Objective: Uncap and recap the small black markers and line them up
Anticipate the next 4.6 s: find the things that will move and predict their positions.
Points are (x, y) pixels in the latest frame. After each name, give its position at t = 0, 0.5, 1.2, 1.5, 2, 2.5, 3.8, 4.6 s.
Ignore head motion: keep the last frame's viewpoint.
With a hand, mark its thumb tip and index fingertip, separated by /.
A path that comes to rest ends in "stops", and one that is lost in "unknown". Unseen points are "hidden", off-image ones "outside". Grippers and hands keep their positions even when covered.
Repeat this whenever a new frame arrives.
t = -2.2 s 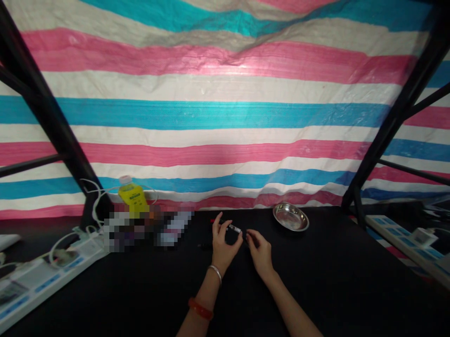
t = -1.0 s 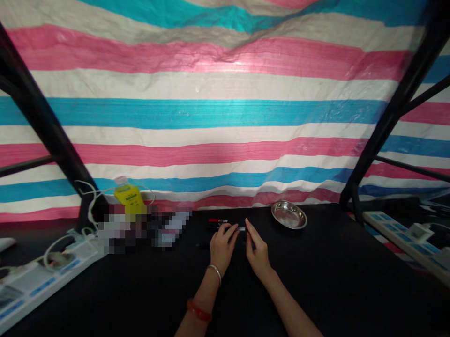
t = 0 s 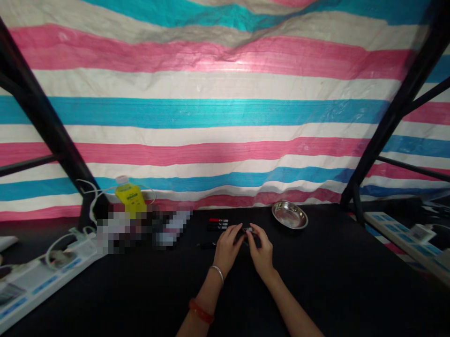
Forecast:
small black marker with white label: (245, 230) (243, 229) (244, 229) (225, 229) (221, 244) hidden hidden (207, 246)
left hand: (241, 235)/(243, 225) (232, 232)/(236, 228) (239, 235)/(246, 228) (224, 232)/(229, 227) (212, 234)/(216, 231) (220, 234)/(222, 232) (229, 236)/(227, 236) (240, 237)/(243, 230)
right hand: (250, 234)/(250, 225) (254, 233)/(253, 223) (249, 234)/(246, 227) (248, 234)/(246, 225) (251, 233)/(248, 227) (244, 240)/(242, 236) (248, 237)/(245, 239) (247, 236)/(242, 234)

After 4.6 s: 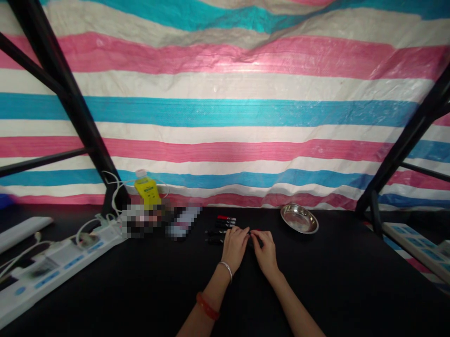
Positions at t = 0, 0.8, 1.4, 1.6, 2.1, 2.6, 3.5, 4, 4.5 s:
left hand: (247, 235)/(251, 229) (247, 234)/(252, 231) (249, 237)/(255, 235) (249, 237)/(255, 231) (248, 236)/(253, 228) (230, 227)/(223, 221) (229, 226)/(218, 216) (230, 230)/(231, 225) (229, 232)/(230, 225)
right hand: (254, 235)/(250, 233) (258, 232)/(255, 230) (258, 233)/(257, 232) (256, 234)/(255, 232) (252, 234)/(255, 229) (253, 225)/(254, 222) stops

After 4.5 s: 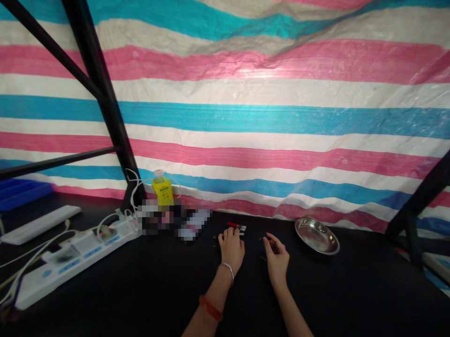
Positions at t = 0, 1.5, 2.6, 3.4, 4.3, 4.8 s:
small black marker with white band: (240, 234) (245, 238) (256, 238) (260, 237) stops
left hand: (238, 241)/(241, 233) (241, 242)/(249, 235) (252, 240)/(259, 231) (255, 242)/(261, 232) (251, 241)/(256, 233) (249, 239)/(253, 234)

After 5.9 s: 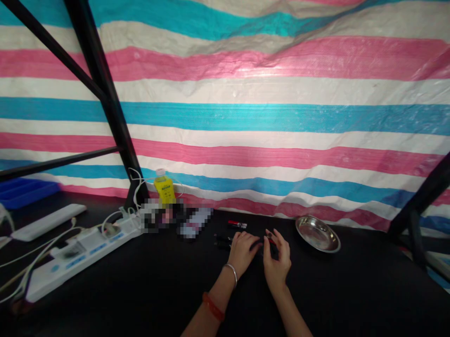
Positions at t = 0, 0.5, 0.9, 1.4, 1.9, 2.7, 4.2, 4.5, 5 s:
small black marker with white band: (264, 240) (270, 238) (266, 237) (241, 229) (237, 235) (233, 232) stops
left hand: (259, 245)/(262, 241) (262, 246)/(264, 246) (262, 246)/(265, 235) (241, 233)/(247, 228) (234, 235)/(239, 229) (266, 259)/(270, 258) (256, 241)/(261, 237) (260, 243)/(265, 241) (264, 247)/(268, 249)
right hand: (267, 241)/(275, 230) (275, 238)/(281, 232) (268, 239)/(273, 234) (254, 245)/(257, 235) (258, 242)/(260, 236) (267, 244)/(268, 241) (262, 242)/(261, 244) (263, 240)/(262, 241) (266, 238)/(268, 238)

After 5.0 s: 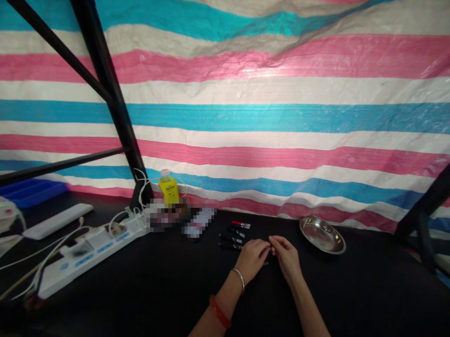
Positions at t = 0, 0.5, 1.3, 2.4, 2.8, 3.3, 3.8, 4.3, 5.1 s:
small black marker with white band: (236, 232) (236, 232) (236, 232) (236, 232) (236, 232) (245, 235) (260, 235) (265, 239) (260, 236)
left hand: (268, 247)/(272, 249) (261, 243)/(263, 233) (245, 235)/(238, 225) (251, 235)/(245, 224) (250, 235)/(243, 225) (248, 235)/(243, 229) (262, 241)/(258, 228) (266, 247)/(264, 233) (263, 239)/(254, 233)
right hand: (270, 239)/(271, 238) (264, 240)/(264, 235) (279, 236)/(278, 234) (277, 236)/(278, 233) (276, 235)/(278, 233) (277, 236)/(278, 233) (276, 235)/(277, 234) (271, 236)/(272, 233) (269, 237)/(271, 234)

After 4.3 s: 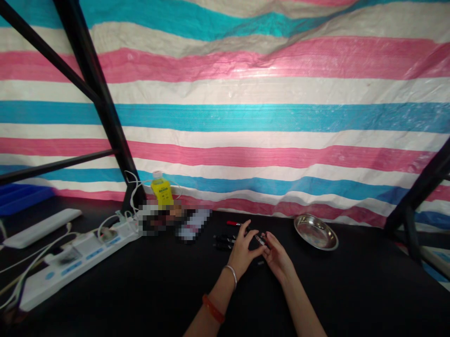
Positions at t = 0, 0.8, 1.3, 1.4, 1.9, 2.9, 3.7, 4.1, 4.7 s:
small black marker with white band: (258, 239) (253, 235) (250, 234) (250, 234) (237, 229) hidden (233, 232) stops
small translucent cap: (260, 263) (260, 263) (260, 263) (260, 263) (260, 263) (260, 263) (261, 251) (262, 246) (260, 242)
left hand: (261, 247)/(259, 233) (258, 239)/(250, 233) (252, 236)/(248, 232) (253, 237)/(248, 232) (236, 228)/(237, 225) (244, 234)/(242, 232) (265, 264)/(264, 261) (261, 247)/(261, 250) (261, 244)/(261, 246)
right hand: (266, 236)/(267, 233) (264, 237)/(266, 233) (257, 239)/(257, 234) (256, 241)/(257, 234) (264, 240)/(262, 234) (269, 243)/(266, 239) (267, 244)/(266, 241) (271, 240)/(269, 238) (264, 237)/(267, 236)

